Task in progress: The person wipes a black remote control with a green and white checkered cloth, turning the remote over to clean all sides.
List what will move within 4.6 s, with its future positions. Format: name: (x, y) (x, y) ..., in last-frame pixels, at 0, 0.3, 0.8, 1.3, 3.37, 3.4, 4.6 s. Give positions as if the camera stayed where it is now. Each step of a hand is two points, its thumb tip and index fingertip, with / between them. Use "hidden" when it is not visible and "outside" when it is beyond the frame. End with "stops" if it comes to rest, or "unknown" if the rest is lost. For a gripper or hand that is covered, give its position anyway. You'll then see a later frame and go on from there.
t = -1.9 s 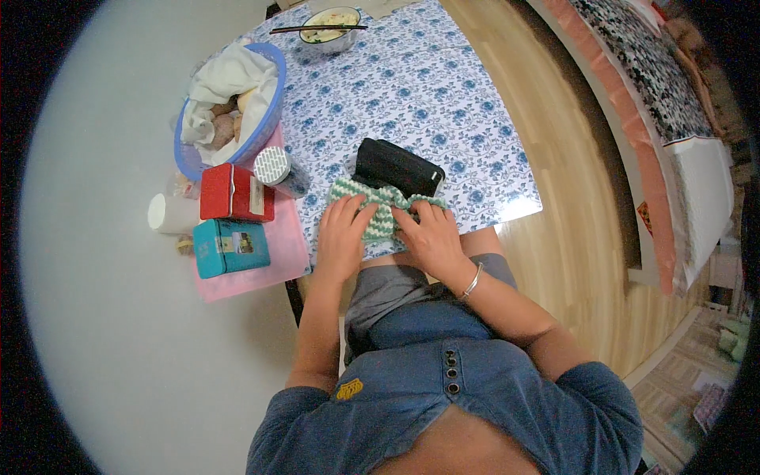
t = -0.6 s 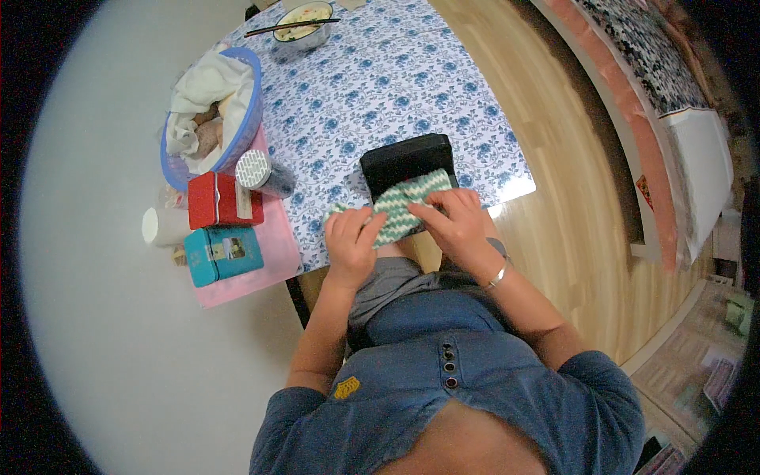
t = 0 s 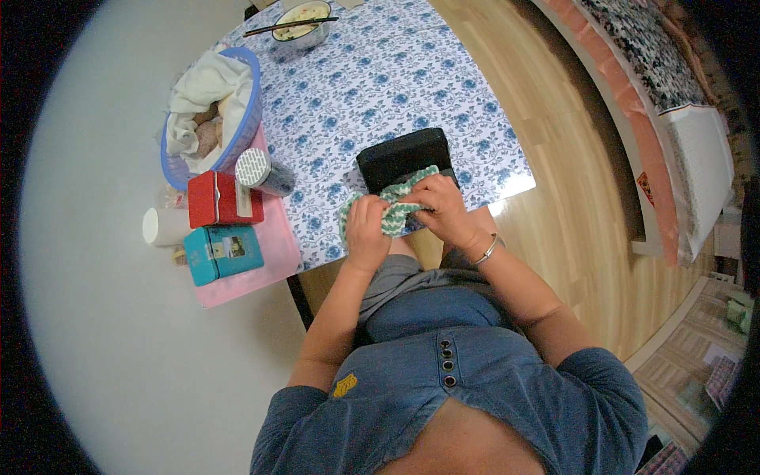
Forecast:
green and white zigzag cloth: (392, 204) (403, 211) (407, 184) (407, 189) (412, 193) stops
left hand: (384, 219)/(386, 204) (390, 224)/(393, 206) (385, 214)/(393, 180) (388, 213)/(398, 184) (396, 208)/(394, 194) stops
right hand: (414, 214)/(406, 202) (430, 222)/(418, 210) (432, 194)/(423, 174) (430, 201)/(420, 180) (423, 202)/(422, 189) stops

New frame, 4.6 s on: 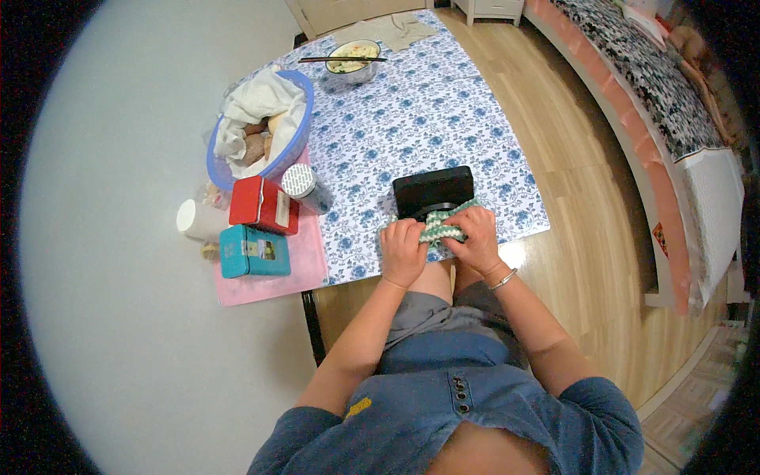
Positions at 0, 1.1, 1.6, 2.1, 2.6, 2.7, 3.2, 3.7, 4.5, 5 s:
green and white zigzag cloth: (437, 228) (437, 227) (436, 229) (427, 237) (425, 195) (422, 193) (425, 194) (413, 203) (416, 203) (422, 207)
black rectangular device with base: (433, 194) (432, 193) (431, 194) (426, 201) (428, 227) (426, 224) (425, 223) (426, 225) (428, 236) (433, 234)
left hand: (424, 241)/(422, 226) (422, 241)/(421, 225) (422, 242)/(419, 228) (408, 242)/(410, 226) (422, 206)/(402, 177) (417, 206)/(399, 178) (406, 201)/(403, 185) (379, 205)/(364, 197) (385, 205)/(376, 185) (426, 205)/(415, 188)
right hand: (447, 237)/(451, 223) (445, 239)/(447, 223) (445, 239)/(446, 224) (441, 246)/(439, 229) (429, 217)/(437, 181) (430, 214)/(434, 179) (443, 215)/(441, 176) (444, 184)/(440, 179) (443, 194)/(452, 172) (435, 215)/(433, 182)

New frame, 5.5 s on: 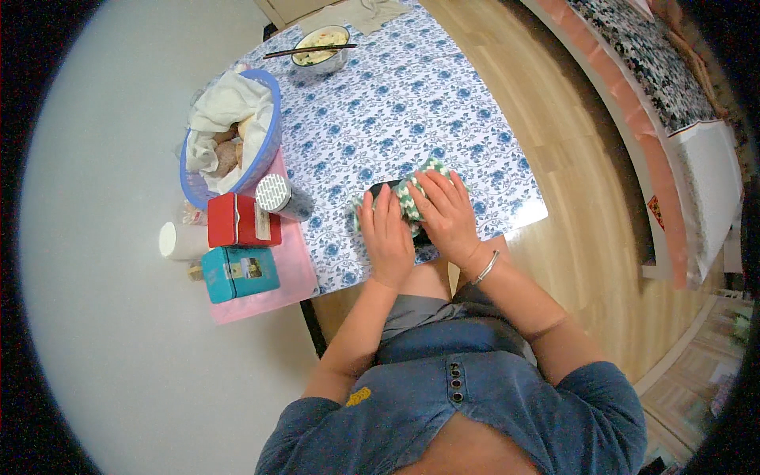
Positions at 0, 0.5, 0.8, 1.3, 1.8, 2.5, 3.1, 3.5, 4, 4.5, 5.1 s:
green and white zigzag cloth: (407, 201) (441, 215) (440, 197) (432, 224) (429, 221) (428, 216) (430, 213) (432, 213) (421, 209) (418, 212) (421, 199)
black rectangular device with base: (404, 211) (414, 198) (419, 195) (431, 185) (428, 182) (418, 178) (417, 180) (420, 174) (423, 165) stops
left hand: (402, 219)/(394, 198) (385, 204)/(372, 187) (417, 205)/(403, 188) (417, 203)/(402, 189) (413, 203)/(399, 190) (419, 204)/(397, 191) (426, 215)/(399, 193) (421, 213)/(399, 192) (406, 197)/(403, 191) (403, 204)/(408, 191) (420, 210)/(407, 189)
right hand: (422, 210)/(410, 187) (476, 221)/(466, 196) (446, 199)/(460, 159) (436, 238)/(435, 219) (430, 235)/(429, 203) (436, 215)/(437, 182) (437, 209)/(438, 179) (433, 217)/(436, 195) (428, 204)/(439, 175) (432, 204)/(436, 180) (427, 216)/(434, 191)

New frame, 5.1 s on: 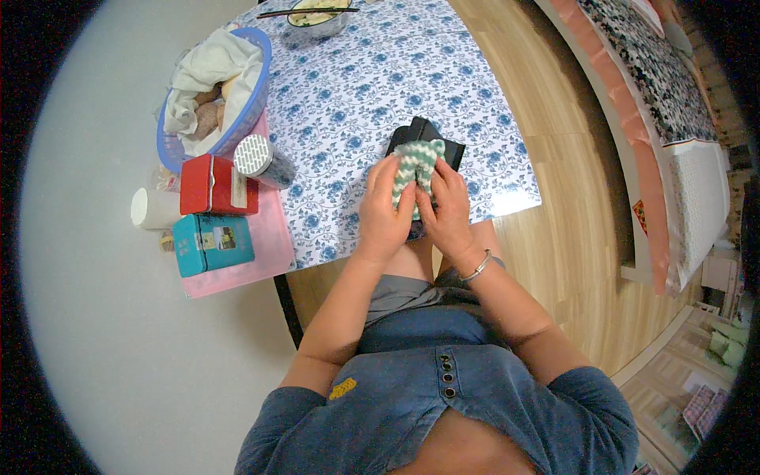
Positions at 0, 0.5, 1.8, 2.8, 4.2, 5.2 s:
green and white zigzag cloth: (413, 173) (413, 169) (418, 151) (393, 134) (401, 147) (406, 145)
black rectangular device with base: (420, 137) (420, 135) (405, 131) (402, 129) (414, 135) (418, 132)
left hand: (411, 185)/(400, 161) (414, 178)/(398, 148) (403, 162)/(404, 135) (406, 158)/(391, 135) (363, 174)/(375, 161) (385, 179)/(374, 166)
right hand: (417, 192)/(427, 167) (418, 194)/(432, 164) (410, 177)/(411, 148) (386, 151)/(380, 130) (377, 169)/(385, 130) (376, 169)/(387, 133)

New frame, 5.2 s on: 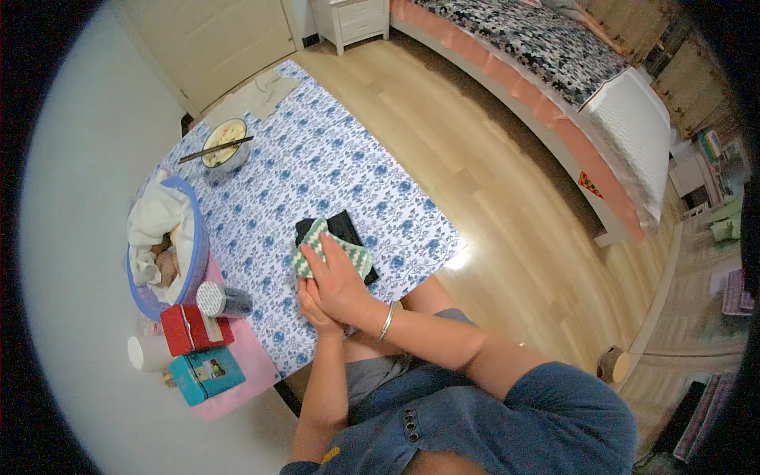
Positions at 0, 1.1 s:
green and white zigzag cloth: (327, 249) (302, 249)
left hand: (327, 280)/(314, 272) (310, 259)/(288, 244)
right hand: (311, 278)/(306, 246) (306, 257)/(307, 233)

